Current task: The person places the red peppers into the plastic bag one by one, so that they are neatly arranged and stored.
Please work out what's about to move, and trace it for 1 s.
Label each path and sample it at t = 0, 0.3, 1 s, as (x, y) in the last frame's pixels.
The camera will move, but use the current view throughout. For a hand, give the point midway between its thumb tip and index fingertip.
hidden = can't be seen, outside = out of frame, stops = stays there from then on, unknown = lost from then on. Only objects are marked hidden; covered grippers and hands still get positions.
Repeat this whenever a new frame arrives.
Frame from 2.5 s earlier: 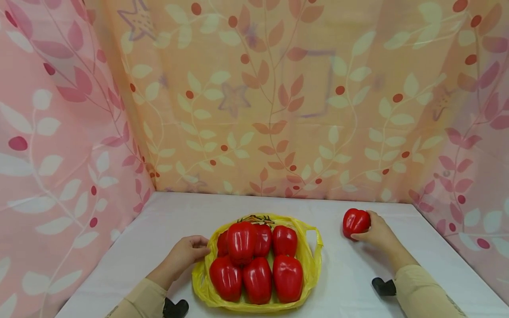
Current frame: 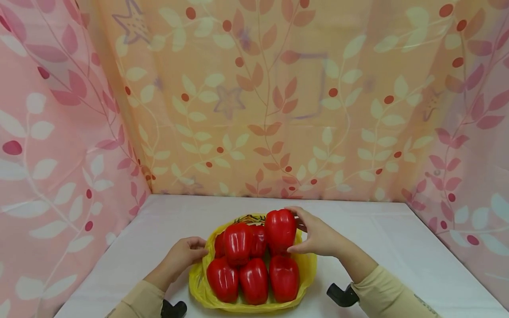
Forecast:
red bell pepper: (281, 230) (273, 235) (268, 240)
right hand: (284, 230) (275, 236) (270, 240)

